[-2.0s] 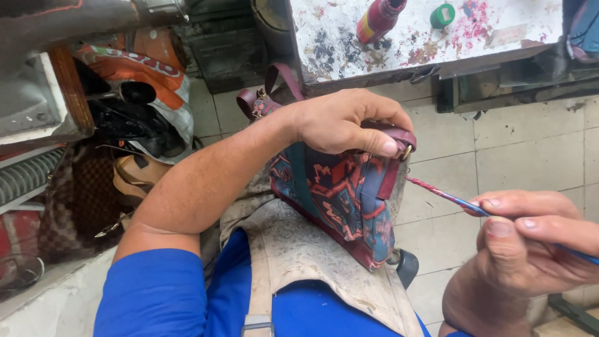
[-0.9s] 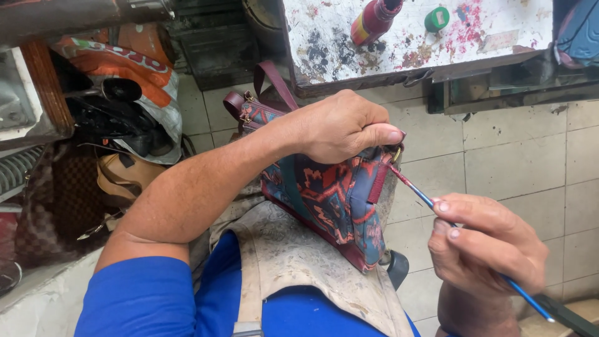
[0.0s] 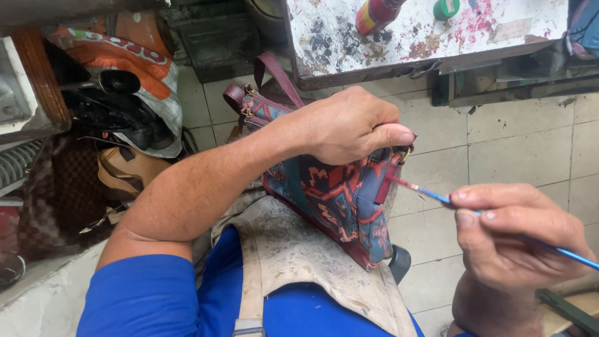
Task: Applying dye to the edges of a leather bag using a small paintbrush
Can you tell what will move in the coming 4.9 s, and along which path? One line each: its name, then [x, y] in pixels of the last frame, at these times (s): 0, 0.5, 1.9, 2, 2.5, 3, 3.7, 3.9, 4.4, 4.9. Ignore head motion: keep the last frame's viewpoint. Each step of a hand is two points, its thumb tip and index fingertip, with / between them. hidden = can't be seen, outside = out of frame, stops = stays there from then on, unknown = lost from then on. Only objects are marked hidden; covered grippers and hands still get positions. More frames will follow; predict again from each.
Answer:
patterned handbag with maroon strap: [328, 185] [327, 188] [325, 185] [326, 185] [326, 185] [325, 185] [327, 185] [328, 185] [337, 183] [358, 184]
small blue paintbrush: [482, 215] [482, 213] [462, 240] [472, 233] [482, 210] [480, 204] [486, 199] [485, 204] [488, 208] [490, 210]
left hand: [411, 137]/[371, 141] [415, 140]/[373, 146] [405, 135]/[365, 138] [408, 137]/[366, 140] [415, 140]/[377, 144] [416, 140]/[376, 144] [417, 141]/[378, 145] [417, 142]/[378, 145] [416, 137]/[375, 140] [411, 127]/[412, 139]
right hand: [460, 205]/[488, 217] [457, 198]/[483, 212] [450, 239]/[476, 259] [457, 235]/[484, 238] [466, 206]/[488, 212] [465, 201]/[490, 208] [463, 196]/[486, 201] [459, 200]/[481, 208] [463, 201]/[490, 210] [460, 203]/[483, 214]

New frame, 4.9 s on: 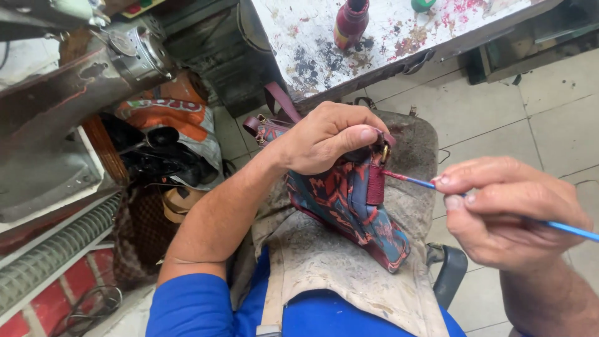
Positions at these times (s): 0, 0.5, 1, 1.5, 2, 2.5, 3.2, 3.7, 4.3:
patterned handbag with maroon strap: [342, 192] [340, 197] [326, 197] [324, 196] [324, 195] [324, 195] [325, 197] [329, 197] [338, 202]
small blue paintbrush: [477, 198] [473, 204] [460, 202] [458, 204] [456, 215] [450, 217] [449, 222] [466, 204] [449, 215]
left hand: [375, 131]/[391, 139] [379, 135]/[392, 145] [385, 140]/[369, 149] [378, 137]/[361, 147] [381, 136]/[363, 147] [381, 138]/[363, 146] [381, 139]/[364, 149] [373, 138]/[380, 147] [322, 148]/[356, 144]
right hand: [446, 195]/[470, 203] [447, 205]/[468, 209] [435, 196]/[458, 207] [441, 212]/[462, 217] [431, 213]/[450, 225] [427, 221]/[448, 229] [423, 226]/[444, 236] [446, 207]/[470, 214] [425, 220]/[445, 226]

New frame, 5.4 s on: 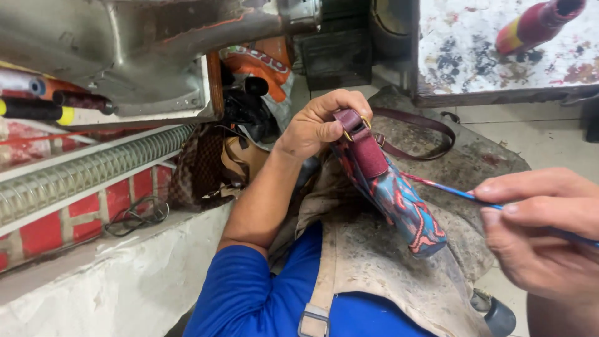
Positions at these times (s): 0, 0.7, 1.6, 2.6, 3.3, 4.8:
patterned handbag with maroon strap: [384, 183] [382, 186] [386, 191] [374, 176] [400, 187] [394, 195]
small blue paintbrush: [501, 208] [483, 206] [475, 226] outside [573, 202] [525, 221]
left hand: [338, 127]/[364, 115] [333, 142]/[358, 129] [350, 147]/[379, 135] [352, 131]/[375, 126] [400, 138]/[417, 132] [390, 154]/[410, 150]
right hand: [484, 214]/[512, 215] [451, 205]/[471, 209] [432, 218]/[452, 216] outside [595, 222]/outside [522, 221]/[557, 235]

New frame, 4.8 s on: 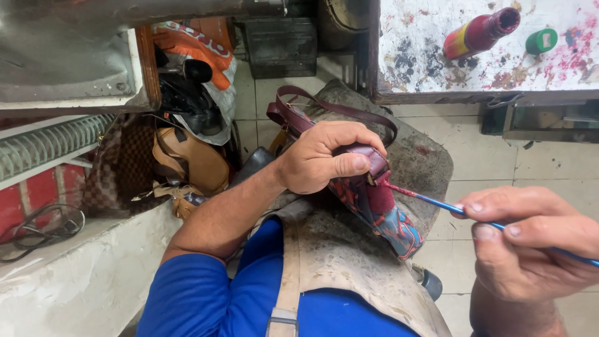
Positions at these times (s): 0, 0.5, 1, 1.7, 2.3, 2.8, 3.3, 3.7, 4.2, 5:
patterned handbag with maroon strap: [370, 201] [366, 203] [362, 199] [353, 203] [374, 197] [386, 201] [388, 203] [388, 206] [384, 214] [383, 215]
small blue paintbrush: [487, 222] [479, 223] [494, 230] [470, 233] [481, 224] [480, 227] [488, 232] [503, 233] [495, 235] [490, 237]
left hand: [367, 161]/[382, 155] [370, 160]/[382, 157] [360, 164]/[378, 153] [366, 168]/[386, 157] [355, 165]/[374, 156] [351, 166]/[367, 156] [364, 168]/[378, 143] [373, 174]/[398, 159] [373, 180]/[394, 168] [370, 177]/[394, 174]
right hand: [484, 222]/[514, 234] [479, 227]/[512, 241] [497, 237]/[530, 252] [457, 233]/[488, 251] [471, 226]/[500, 240] [463, 234]/[488, 237] [498, 249]/[531, 258] [515, 246]/[547, 257] [486, 233]/[510, 242] [480, 238]/[509, 246]

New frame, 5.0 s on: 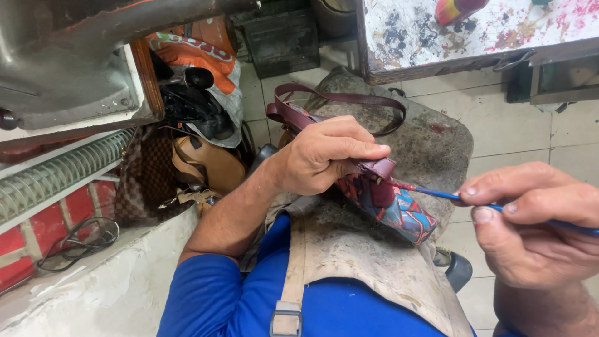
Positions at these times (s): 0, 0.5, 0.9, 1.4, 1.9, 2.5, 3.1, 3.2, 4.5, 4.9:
patterned handbag with maroon strap: [379, 195] [378, 195] [379, 193] [381, 191] [393, 181] [433, 186] [427, 184] [427, 182] [419, 168] [417, 168]
small blue paintbrush: [491, 206] [490, 212] [483, 216] [421, 150] [501, 136] [529, 167] [523, 196] [520, 204] [574, 266] [571, 268]
left hand: [363, 158]/[384, 151] [363, 160]/[382, 147] [363, 161]/[382, 140] [368, 158]/[398, 110] [388, 174]/[400, 119] [438, 191]/[439, 161] [422, 204]/[448, 184] [426, 196]/[429, 189] [458, 207]/[465, 208] [459, 208]/[454, 208]
right hand: [481, 208]/[513, 213] [482, 215]/[513, 227] [467, 214]/[495, 226] [391, 178]/[396, 140] [477, 166]/[465, 127] [493, 187]/[486, 163] [506, 186]/[514, 170] [504, 189]/[515, 170] [574, 273]/outside [560, 269]/[594, 293]

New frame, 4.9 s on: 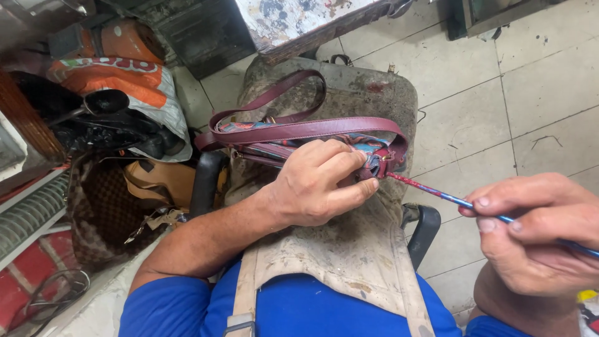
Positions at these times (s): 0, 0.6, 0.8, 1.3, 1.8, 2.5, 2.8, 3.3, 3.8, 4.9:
patterned handbag with maroon strap: [320, 148] [301, 146] [297, 146] [294, 146] [299, 148] [299, 146] [300, 145] [301, 145] [304, 143] [328, 137]
small blue paintbrush: [489, 212] [463, 228] [468, 217] [476, 202] [466, 197] [469, 210] [447, 216] [465, 203] [477, 199] [490, 190]
left hand: [370, 178]/[367, 180] [371, 181]/[364, 187] [371, 179]/[353, 190] [368, 181]/[352, 193] [373, 187]/[369, 185] [360, 184]/[374, 181] [363, 185]/[377, 181] [363, 185]/[374, 181] [362, 183]/[376, 179] [358, 180]/[369, 178]
right hand: [479, 215]/[511, 233] [439, 225]/[459, 235] [446, 210]/[466, 227] [464, 199]/[498, 210] [437, 188]/[474, 200] [443, 200]/[465, 223] [424, 207]/[442, 220] [431, 189]/[457, 207] [450, 191]/[476, 204] [467, 186]/[501, 194]

